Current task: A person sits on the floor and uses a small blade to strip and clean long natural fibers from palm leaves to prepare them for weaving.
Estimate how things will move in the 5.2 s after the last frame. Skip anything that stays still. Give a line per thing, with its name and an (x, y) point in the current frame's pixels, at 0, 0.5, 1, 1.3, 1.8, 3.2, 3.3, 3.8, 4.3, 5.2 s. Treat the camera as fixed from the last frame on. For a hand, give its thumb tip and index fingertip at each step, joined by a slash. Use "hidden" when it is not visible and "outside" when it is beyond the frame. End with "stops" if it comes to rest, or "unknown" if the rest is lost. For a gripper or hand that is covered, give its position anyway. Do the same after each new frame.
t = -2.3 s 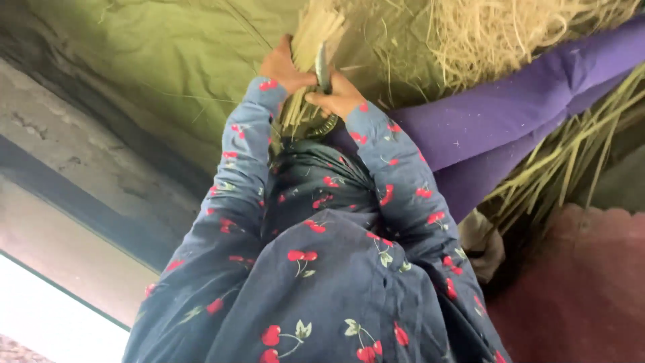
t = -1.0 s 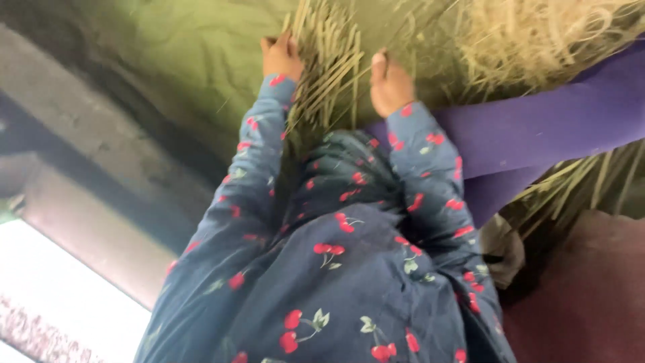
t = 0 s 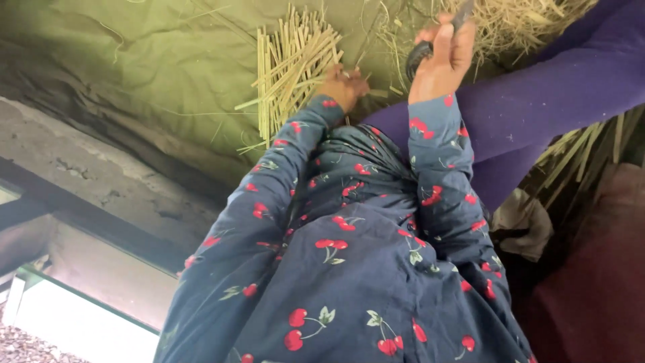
bundle of short palm leaf strips: (292, 73) (276, 64) (289, 72) stops
small knife with curved black handle: (439, 38) (418, 41) (387, 59) (412, 55) (379, 65) (386, 63) (387, 63) (410, 51) (390, 69) (419, 52)
single thin palm leaf strip: hidden hidden (365, 57) (377, 59) (364, 36) (385, 42) (386, 42) (375, 59) (368, 46) (344, 49)
left hand: (357, 93)/(364, 88) (299, 85)/(300, 81) (345, 81)/(362, 65) (339, 88)/(344, 82) (354, 59)/(354, 63) (365, 55)/(363, 58) (367, 57)/(364, 58) (333, 87)/(335, 85) (363, 65)/(365, 73) (326, 84)/(327, 91)
right hand: (446, 29)/(445, 16) (423, 29)/(419, 26) (372, 49)/(383, 24) (400, 37)/(404, 36) (375, 56)/(372, 35) (381, 53)/(380, 45) (383, 55)/(381, 49) (406, 41)/(408, 35) (384, 65)/(379, 53) (416, 45)/(415, 32)

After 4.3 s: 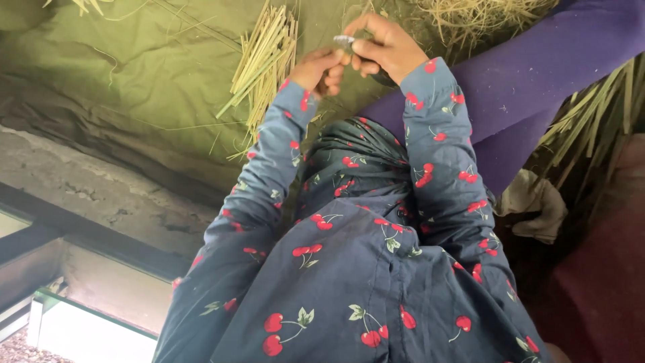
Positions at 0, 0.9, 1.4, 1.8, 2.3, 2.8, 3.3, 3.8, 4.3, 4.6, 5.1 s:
small knife with curved black handle: (363, 51) (391, 31) (366, 51) (399, 33) (368, 54) (397, 39) (374, 67) (403, 51) (413, 38) (401, 36) (413, 30)
single thin palm leaf strip: (343, 32) (319, 38) (365, 30) (357, 60) (369, 26) (372, 49) (380, 24) (365, 73) (364, 63) (345, 36) (340, 16)
left hand: (339, 52)/(344, 60) (305, 76)/(307, 84) (344, 59)/(347, 62) (323, 96)/(324, 105) (349, 53)/(352, 60) (340, 87)/(343, 93) (344, 66)/(349, 79) (332, 105)/(328, 118) (325, 90)/(328, 97) (300, 26)/(310, 28) (341, 4)/outside
right hand: (356, 49)/(349, 37) (387, 23)/(383, 10) (363, 47)/(361, 42) (395, 24)/(394, 19) (366, 47)/(361, 38) (393, 28)/(395, 21) (368, 59)/(358, 52) (397, 43)/(397, 38) (401, 31)/(413, 10) (383, 46)/(389, 26) (418, 13)/(406, 1)

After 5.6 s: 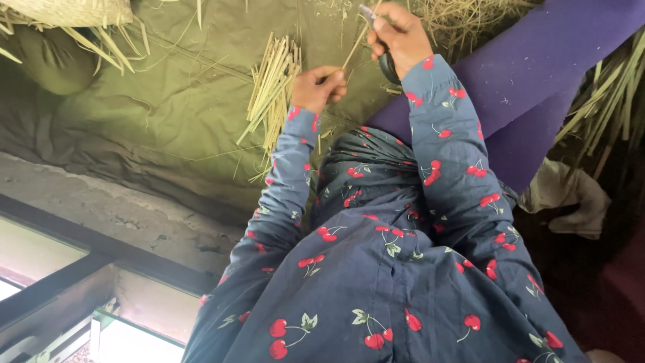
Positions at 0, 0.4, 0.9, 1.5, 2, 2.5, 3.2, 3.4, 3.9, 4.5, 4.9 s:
small knife with curved black handle: (381, 37) (357, 64) (382, 47) (355, 74) (378, 49) (351, 78) (401, 34) (384, 45) (380, 40) (384, 60) (369, 47)
single thin palm leaf strip: (357, 44) (356, 34) (345, 75) (356, 44) (345, 65) (353, 42) (345, 93) (342, 75) (353, 76) (345, 49) (326, 52)
left hand: (339, 76)/(342, 73) (341, 65)/(341, 67) (326, 110)/(327, 108) (341, 77)/(341, 80) (323, 95)/(324, 88) (331, 82)/(336, 84) (320, 123)/(325, 123) (323, 110)/(327, 109) (335, 113)/(335, 110) (340, 66)/(347, 58) (328, 60)/(333, 52)
right hand: (377, 26)/(372, 15) (350, 62)/(352, 56) (379, 47)/(371, 26) (350, 71)/(348, 66) (369, 41)/(373, 35) (344, 76)/(340, 73) (397, 20)/(403, 15) (375, 39)/(375, 28) (371, 47)/(372, 33) (387, 35)/(375, 29) (365, 48)/(370, 50)

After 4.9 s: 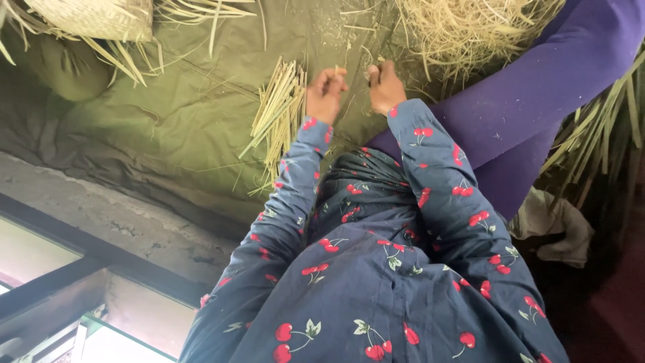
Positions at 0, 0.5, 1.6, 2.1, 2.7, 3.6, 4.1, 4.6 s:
small knife with curved black handle: (377, 71) (356, 78) (358, 70) (359, 68) (358, 69) (359, 72) (354, 75) (357, 70)
single thin palm leaf strip: (337, 73) (324, 64) (345, 69) (348, 71) (347, 72) (340, 68) (342, 73) (344, 77)
left hand: (338, 80)/(344, 73) (334, 60)/(337, 70) (345, 69)/(348, 64) (350, 71)/(351, 62) (348, 75)/(348, 65) (338, 72)/(340, 65) (341, 77)/(343, 71) (345, 73)/(342, 72)
right hand: (374, 71)/(378, 73) (362, 79)/(369, 52) (360, 78)/(355, 48) (360, 76)/(355, 55) (361, 81)/(353, 56) (361, 83)/(353, 47) (360, 86)/(346, 59) (361, 81)/(348, 61)

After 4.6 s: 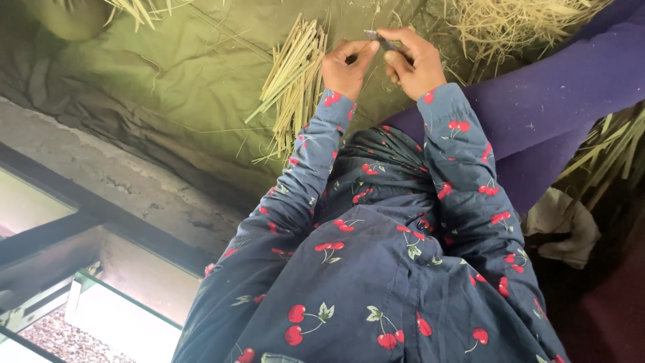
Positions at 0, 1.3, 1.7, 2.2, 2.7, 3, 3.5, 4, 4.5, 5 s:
small knife with curved black handle: (389, 46) (406, 31) (405, 55) (423, 52) (396, 59) (389, 64) (401, 64) (409, 61) (421, 46) (392, 75)
single thin palm leaf strip: hidden hidden (385, 50) (371, 44) (389, 44) (395, 38) (399, 45) (397, 55) (368, 54) (401, 47)
left hand: (374, 47)/(371, 46) (323, 96)/(320, 91) (371, 67)/(368, 62) (355, 71)/(358, 73) (376, 64)/(380, 60) (376, 65)/(375, 64) (371, 88)/(374, 80) (360, 99)/(363, 93) (335, 100)/(338, 94) (372, 86)/(378, 82)
right hand: (392, 59)/(381, 35) (407, 45)/(402, 19) (390, 48)/(390, 35) (434, 30)/(422, 18) (391, 58)/(386, 55) (386, 62)/(383, 53) (396, 62)/(393, 49) (403, 57)/(405, 49) (417, 51)/(415, 50) (392, 75)/(389, 68)

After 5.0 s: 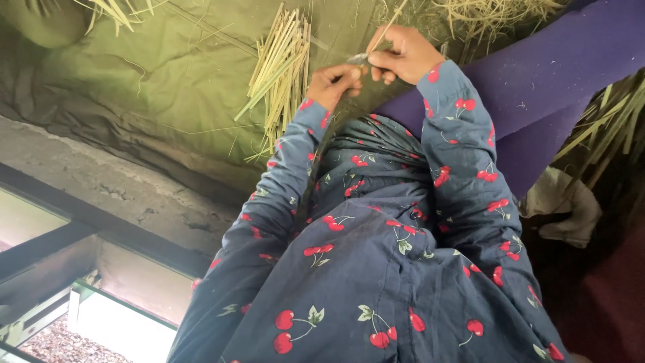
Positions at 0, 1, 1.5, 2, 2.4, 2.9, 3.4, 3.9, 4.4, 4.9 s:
small knife with curved black handle: (376, 63) (379, 58) (421, 27) (374, 64) (386, 57) (386, 57) (389, 51) (403, 31) (405, 32) (415, 27)
single thin palm leaf strip: (384, 32) (377, 36) (357, 57) (375, 32) (375, 52) (363, 41) (384, 44) (373, 50) (374, 60) (352, 27)
left hand: (357, 74)/(363, 70) (362, 77)/(362, 68) (334, 100)/(334, 95) (360, 73)/(363, 74) (359, 92)/(359, 83) (347, 91)/(349, 84) (359, 98)/(363, 92) (339, 91)/(343, 87) (343, 103)/(349, 100) (359, 42)/(355, 29)
right hand: (376, 62)/(372, 55) (378, 59)/(378, 48) (420, 5)/outside (373, 65)/(369, 55) (382, 56)/(383, 44) (384, 60)/(380, 43) (385, 50)/(388, 43) (400, 23)/(404, 18) (390, 30)/(393, 16) (401, 10)/outside

